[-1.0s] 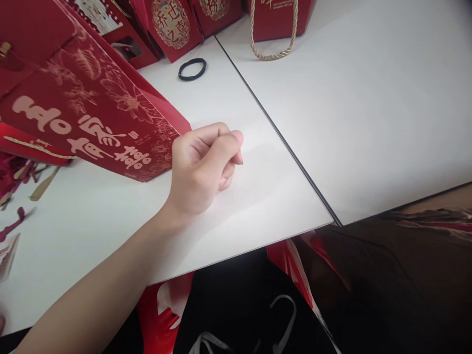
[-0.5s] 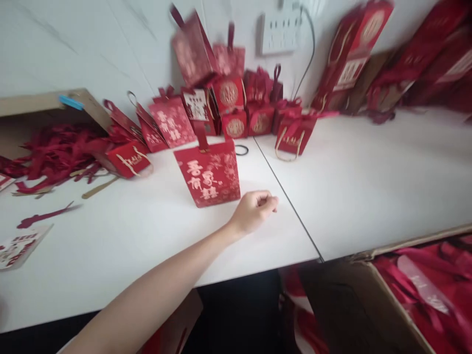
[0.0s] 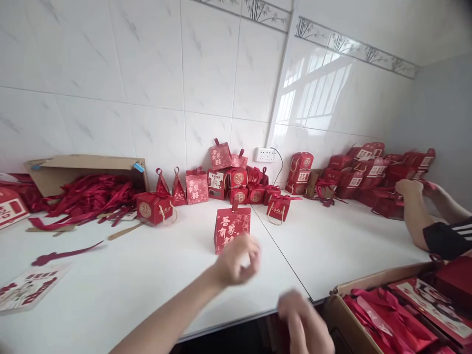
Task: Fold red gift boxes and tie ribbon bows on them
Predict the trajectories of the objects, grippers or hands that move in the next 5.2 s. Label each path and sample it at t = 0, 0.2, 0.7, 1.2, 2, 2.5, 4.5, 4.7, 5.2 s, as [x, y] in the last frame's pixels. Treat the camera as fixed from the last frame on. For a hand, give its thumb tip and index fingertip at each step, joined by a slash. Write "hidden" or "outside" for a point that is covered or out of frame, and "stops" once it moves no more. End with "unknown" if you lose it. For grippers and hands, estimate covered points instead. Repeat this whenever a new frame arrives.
red gift box with calligraphy and ribbon tab: [232, 228] [232, 228] [218, 241] [219, 240] [222, 234] [236, 219] [231, 227] stops
left hand: [258, 256]/[260, 261] [226, 213]/[221, 201] [218, 219]/[214, 221] [220, 222]/[218, 224] [214, 219]/[213, 211] [227, 236]/[217, 212] [224, 234]/[222, 215] [221, 232]/[221, 216] [221, 250]/[222, 231]

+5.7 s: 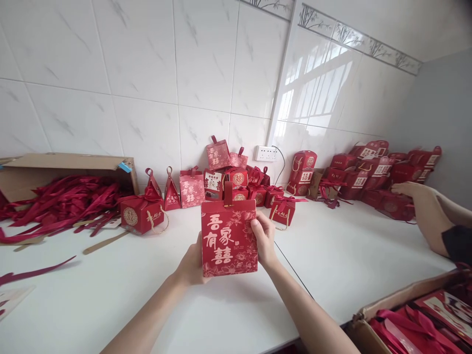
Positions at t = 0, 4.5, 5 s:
left hand: [221, 264]/[222, 242] [232, 258]/[230, 266] [226, 262]/[226, 268]

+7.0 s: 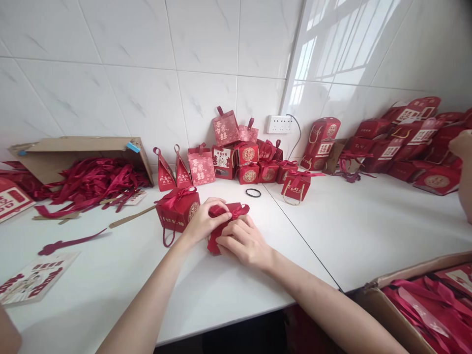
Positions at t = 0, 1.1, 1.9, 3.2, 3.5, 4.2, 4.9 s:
red gift box with bow and gold cord: [227, 226] [231, 236] [227, 234] [231, 235] [232, 235] [234, 232] [234, 230]
left hand: [231, 213]/[228, 215] [232, 217]/[228, 219] [232, 218]/[230, 219] [220, 207]/[211, 221] [215, 208]/[210, 222] [211, 209]/[210, 222] [218, 206]/[205, 223]
right hand: [220, 239]/[219, 242] [239, 226]/[254, 233] [218, 247]/[216, 242] [241, 208]/[252, 217] [243, 209]/[251, 217] [246, 209]/[257, 215] [245, 205]/[245, 216]

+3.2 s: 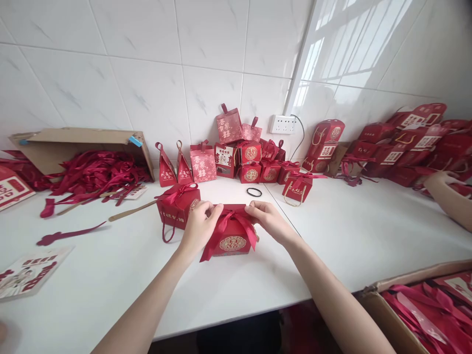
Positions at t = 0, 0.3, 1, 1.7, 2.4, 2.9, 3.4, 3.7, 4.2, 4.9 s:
red gift box with bow and gold cord: [231, 233] [232, 232] [232, 230] [232, 229] [233, 227] [232, 214] [232, 212] [230, 213] [231, 215] [231, 217]
left hand: [221, 205]/[212, 218] [216, 205]/[210, 219] [212, 206]/[211, 219] [219, 204]/[206, 220] [217, 204]/[209, 217] [227, 217]/[220, 195] [218, 222]/[218, 190] [231, 215]/[218, 192] [233, 215]/[219, 196] [232, 217]/[218, 200]
right hand: [242, 206]/[253, 216] [244, 208]/[252, 216] [248, 208]/[258, 214] [246, 204]/[246, 215] [249, 205]/[251, 207] [240, 234]/[239, 194] [242, 233]/[241, 189] [240, 235]/[240, 188] [213, 253]/[212, 264] [209, 247]/[216, 260]

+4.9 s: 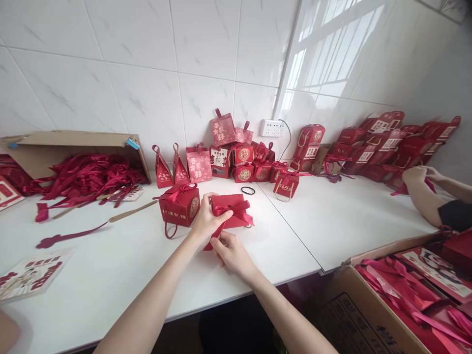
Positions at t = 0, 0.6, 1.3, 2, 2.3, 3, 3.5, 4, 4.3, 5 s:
left hand: [231, 211]/[217, 197] [233, 212]/[218, 197] [231, 210]/[219, 196] [221, 204]/[217, 209] [220, 203]/[218, 210] [220, 204]/[217, 210] [220, 203]/[218, 210] [220, 203]/[217, 210] [221, 202]/[217, 209] [218, 201]/[213, 215]
right hand: [211, 239]/[219, 249] [251, 215]/[254, 218] [249, 218]/[253, 225] [241, 201]/[246, 211] [243, 199]/[249, 209] [246, 200]/[251, 211] stops

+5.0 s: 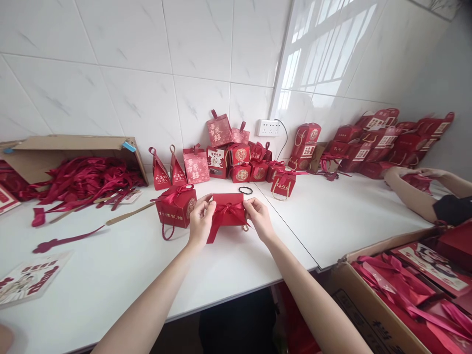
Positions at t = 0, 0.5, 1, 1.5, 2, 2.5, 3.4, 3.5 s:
red gift box with bow and gold cord: [229, 209] [229, 210] [229, 210] [228, 213] [228, 213] [227, 210] [258, 221] [278, 229]
left hand: [214, 202]/[210, 216] [213, 202]/[210, 216] [213, 202]/[211, 215] [213, 204]/[210, 217] [213, 204]/[210, 218] [213, 202]/[212, 214] [256, 227]/[250, 237] [292, 254]/[287, 270]
right hand: [243, 199]/[247, 208] [243, 200]/[246, 208] [243, 200]/[247, 209] [242, 202]/[246, 211] [242, 202]/[245, 212] [243, 201]/[247, 213] [254, 241]/[280, 199] [275, 249]/[311, 207]

